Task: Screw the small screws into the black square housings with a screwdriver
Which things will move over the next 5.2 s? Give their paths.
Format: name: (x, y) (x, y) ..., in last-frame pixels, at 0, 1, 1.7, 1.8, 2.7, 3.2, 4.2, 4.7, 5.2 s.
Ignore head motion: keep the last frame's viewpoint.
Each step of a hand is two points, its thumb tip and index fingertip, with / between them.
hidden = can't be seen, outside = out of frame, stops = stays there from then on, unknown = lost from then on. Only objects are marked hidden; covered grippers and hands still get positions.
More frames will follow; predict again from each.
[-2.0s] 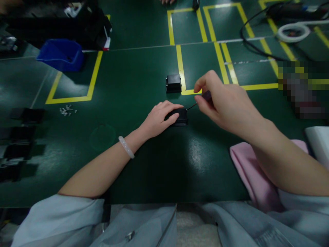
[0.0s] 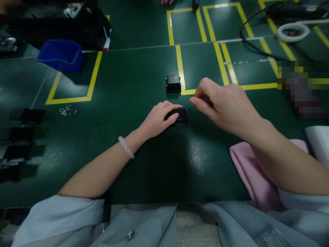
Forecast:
right hand: (193, 100)/(195, 96) (196, 98)/(195, 94) (195, 98)/(195, 95) (197, 98)/(194, 91) (195, 99)/(196, 94) (197, 98)/(194, 92) (194, 99)/(195, 95) (197, 96)/(195, 90) (196, 98)/(195, 91)

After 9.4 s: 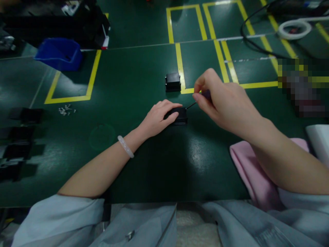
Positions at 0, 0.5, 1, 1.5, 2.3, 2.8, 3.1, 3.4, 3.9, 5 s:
right hand: (196, 96)/(194, 89) (196, 98)/(196, 92) (196, 97)/(197, 91) (198, 96)/(195, 91) (197, 96)/(195, 90) (196, 98)/(194, 93) stops

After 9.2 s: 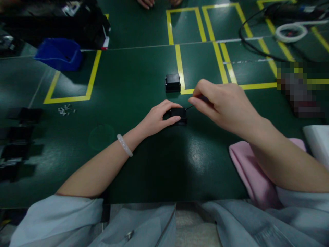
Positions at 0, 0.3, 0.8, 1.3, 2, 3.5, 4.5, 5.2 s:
right hand: (193, 100)/(193, 98) (199, 99)/(194, 91) (199, 101)/(193, 90) (198, 98)/(194, 89) (194, 99)/(194, 93) (193, 99)/(195, 97) (198, 98)/(194, 88) (196, 97)/(195, 92)

